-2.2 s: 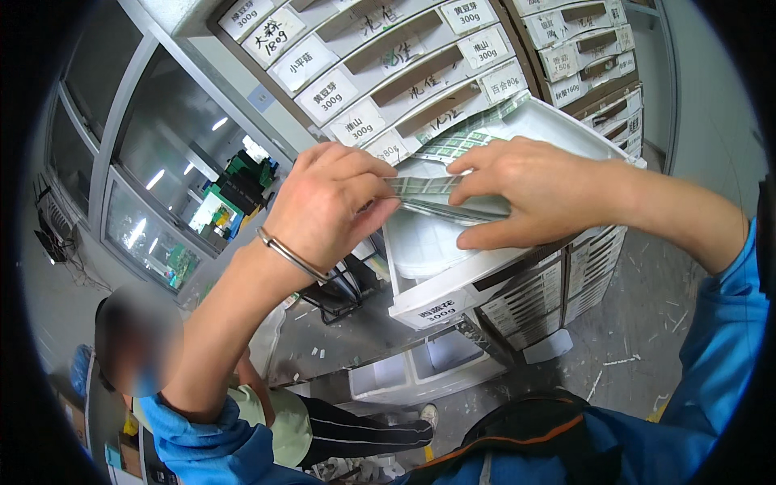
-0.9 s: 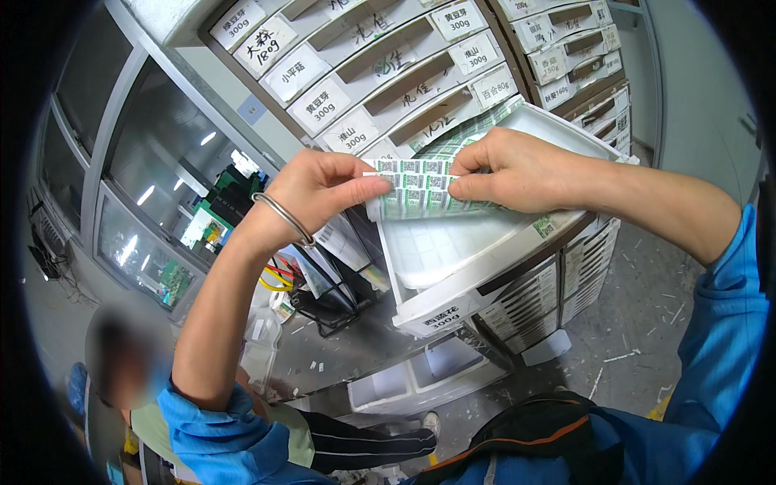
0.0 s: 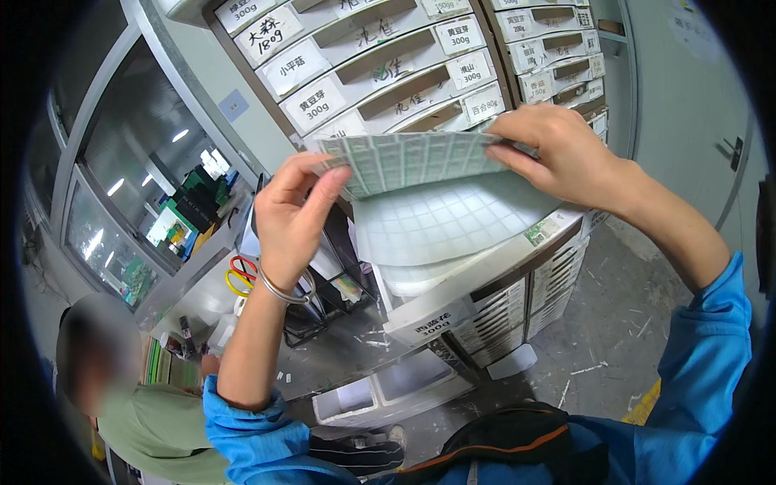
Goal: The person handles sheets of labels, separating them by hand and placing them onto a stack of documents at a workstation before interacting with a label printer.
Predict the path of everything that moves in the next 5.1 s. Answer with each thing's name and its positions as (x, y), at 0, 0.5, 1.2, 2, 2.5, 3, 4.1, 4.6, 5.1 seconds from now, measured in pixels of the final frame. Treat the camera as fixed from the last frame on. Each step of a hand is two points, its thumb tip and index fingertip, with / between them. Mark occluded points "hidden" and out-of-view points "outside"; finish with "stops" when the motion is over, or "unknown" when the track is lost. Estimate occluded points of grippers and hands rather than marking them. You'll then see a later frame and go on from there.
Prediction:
stack of green label sheets: (418, 161) (326, 287) (377, 114) (298, 191) (186, 337) outside hidden hidden hidden
single green label sheet: hidden hidden hidden (541, 271) (422, 278) (336, 279) outside hidden hidden
left hand: (338, 180)/(338, 170) (361, 327)/(347, 322) (211, 168)/(224, 134) (149, 234)/(145, 222) (117, 389)/(103, 379) (289, 449)/(276, 442) unknown
right hand: (502, 157)/(507, 150) (577, 264)/(564, 258) (672, 103)/(655, 71) (673, 228)/(675, 219) unknown

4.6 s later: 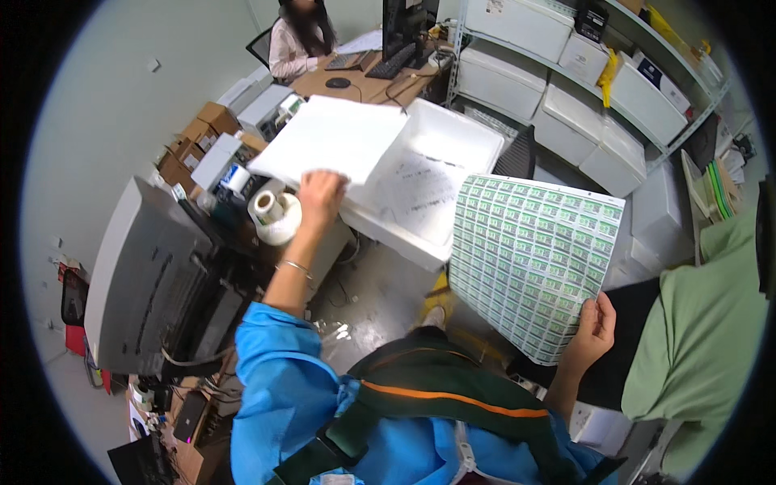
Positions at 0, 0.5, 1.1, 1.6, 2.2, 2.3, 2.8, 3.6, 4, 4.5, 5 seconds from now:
stack of green label sheets: (330, 142) (314, 128) stops
single green label sheet: (531, 261) (489, 170) (485, 166) (484, 172) (476, 155) (475, 156) (480, 151) (429, 166) (415, 176) (406, 176) (423, 211)
left hand: (340, 185)/(341, 181) (386, 164)/(374, 145) (390, 142)/(394, 125) (385, 153)/(393, 127) (362, 151)/(366, 127) (361, 152)/(364, 128) (363, 148)/(366, 125) (334, 152)/(337, 146) (397, 187)/(405, 144) (421, 178)/(426, 164) (438, 197)/(439, 193)
right hand: (590, 305)/(596, 294) (564, 209)/(564, 198) (564, 213)/(586, 194) (560, 227)/(572, 210) (551, 214)/(592, 177) (547, 212)/(592, 171) (548, 201)/(571, 181) (547, 181)/(551, 172) (475, 178)/(474, 169) (453, 184)/(452, 173) (474, 198)/(470, 190)

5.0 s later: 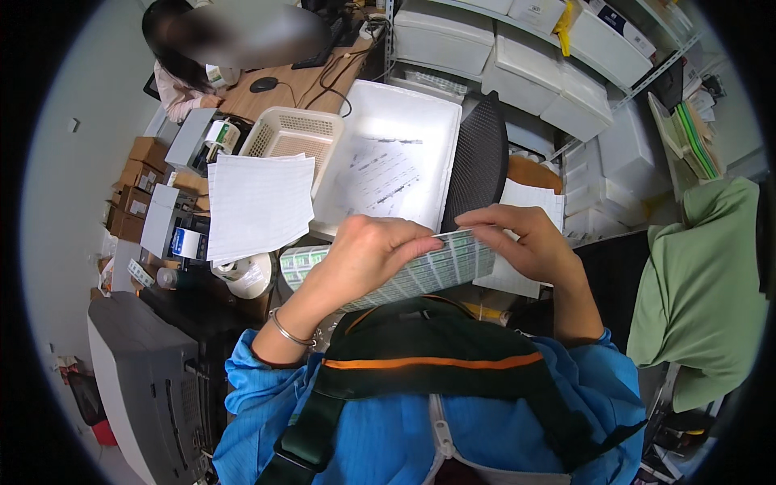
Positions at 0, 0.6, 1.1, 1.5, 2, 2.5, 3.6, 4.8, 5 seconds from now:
single green label sheet: (418, 269) (428, 257) (442, 243) (415, 229) (441, 250) (454, 251) (465, 246) (516, 226) (491, 227)
left hand: (433, 250)/(431, 241) (431, 250)/(423, 242) (443, 244)/(435, 234) (392, 217)/(382, 213) (419, 235)/(409, 223) (381, 229)/(378, 220) (342, 202)/(343, 195) (450, 212)/(456, 192) (462, 213)/(462, 191)
right hand: (474, 241)/(467, 229) (478, 242)/(471, 234) (473, 240)/(463, 227) (579, 213)/(571, 200) (478, 244)/(468, 237) (579, 246)/(573, 240) (556, 260)/(548, 244) (559, 216)/(553, 196) (510, 221)/(501, 194)

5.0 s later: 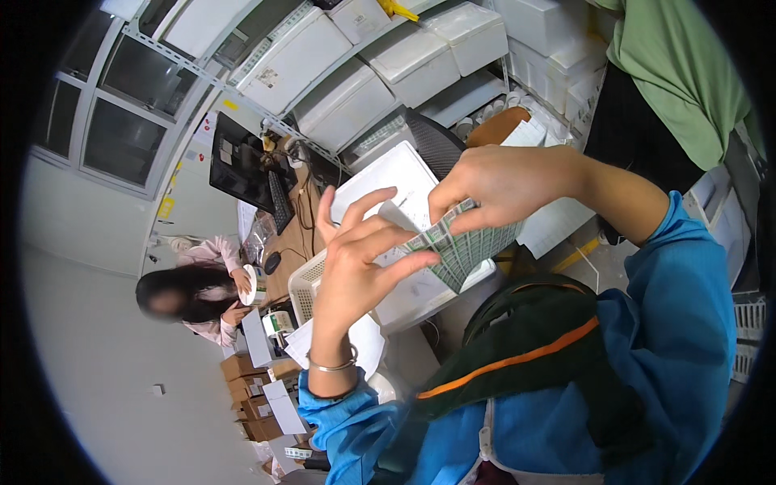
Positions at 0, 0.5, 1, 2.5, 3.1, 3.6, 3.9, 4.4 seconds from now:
single green label sheet: (461, 249) (433, 283) (434, 275) (486, 199) (500, 194) (492, 199) (493, 188) (504, 165)
narrow strip of green labels: hidden hidden hidden (376, 262) (361, 245) (323, 182) (351, 204) (341, 216)
left hand: (431, 262)/(417, 248) (403, 247)/(393, 233) (403, 247)/(396, 241) (362, 281)/(351, 285) (353, 270)/(257, 250) (373, 213)/(364, 187) (370, 229)/(352, 225) (362, 263)/(379, 214)
right hand: (468, 230)/(444, 220) (424, 234)/(422, 233) (418, 234)/(420, 235) (549, 21)/(543, 16) (553, 21)/(536, 27) (560, 55)/(531, 60) (576, 82)/(559, 87) (562, 86)/(540, 85)

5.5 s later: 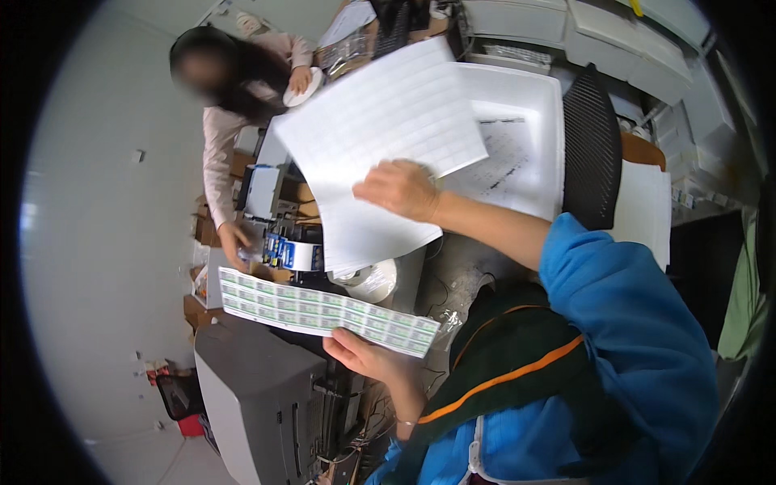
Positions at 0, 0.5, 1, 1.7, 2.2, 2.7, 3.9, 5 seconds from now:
stack of green label sheets: (370, 242) (370, 242) (348, 208) (399, 223) (421, 206) (434, 312) (429, 258) (434, 287)
single green label sheet: (382, 127) (378, 206) (394, 199) (441, 217) (496, 235) (467, 300) (464, 253) (462, 278)
narrow strip of green labels: (327, 312) (394, 286) (507, 205) (546, 224) hidden hidden (372, 254) (392, 258)
black spindle rod: hidden hidden hidden hidden hidden hidden (293, 224) (298, 263)
left hand: (333, 333)/(330, 321) (403, 307)/(390, 297) (389, 243)/(382, 259) (390, 280)/(387, 268) (418, 290)/(423, 273) (441, 342)/(449, 335) (431, 307)/(432, 296) (439, 311)/(442, 307)
right hand: (371, 194)/(365, 189) (429, 222)/(417, 219) (517, 218)/(508, 213) (539, 190)/(524, 187) (388, 245)/(379, 232) (324, 257)/(313, 247) (312, 208)/(297, 212) (309, 246)/(300, 246)

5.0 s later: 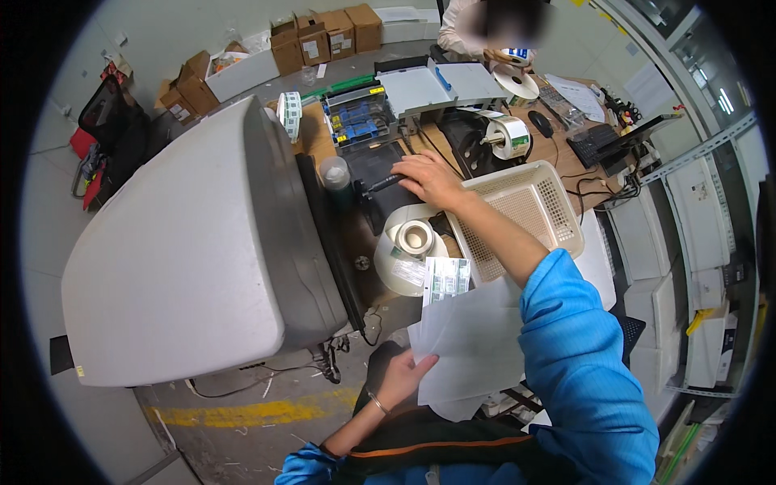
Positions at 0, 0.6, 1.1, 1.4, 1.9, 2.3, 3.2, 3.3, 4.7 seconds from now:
stack of green label sheets: (470, 346) (466, 337) (514, 296) (575, 324) (477, 349) (440, 361) (464, 346) stops
single green label sheet: (479, 354) (471, 352) (514, 331) (561, 367) (500, 350) hidden hidden hidden hidden
narrow strip of green labels: (446, 279) (435, 275) (477, 227) (555, 237) (469, 327) hidden hidden hidden hidden
black spindle rod: (386, 184) (395, 183) (395, 183) (395, 183) (395, 183) (387, 185) (434, 179) (435, 180) (425, 205)
left hand: (436, 358)/(434, 354) (425, 355)/(426, 350) (449, 332)/(448, 327) (503, 350)/(508, 334) (421, 370)/(432, 364) (427, 373)/(442, 366) (431, 358)/(444, 352) stops
right hand: (402, 182)/(395, 171) (415, 186)/(402, 165) (642, 342)/(645, 331) (564, 418)/(561, 390) (611, 369)/(610, 345) (393, 174)/(396, 184) (419, 173)/(421, 176) (421, 173)/(422, 178) (411, 198)/(413, 200)

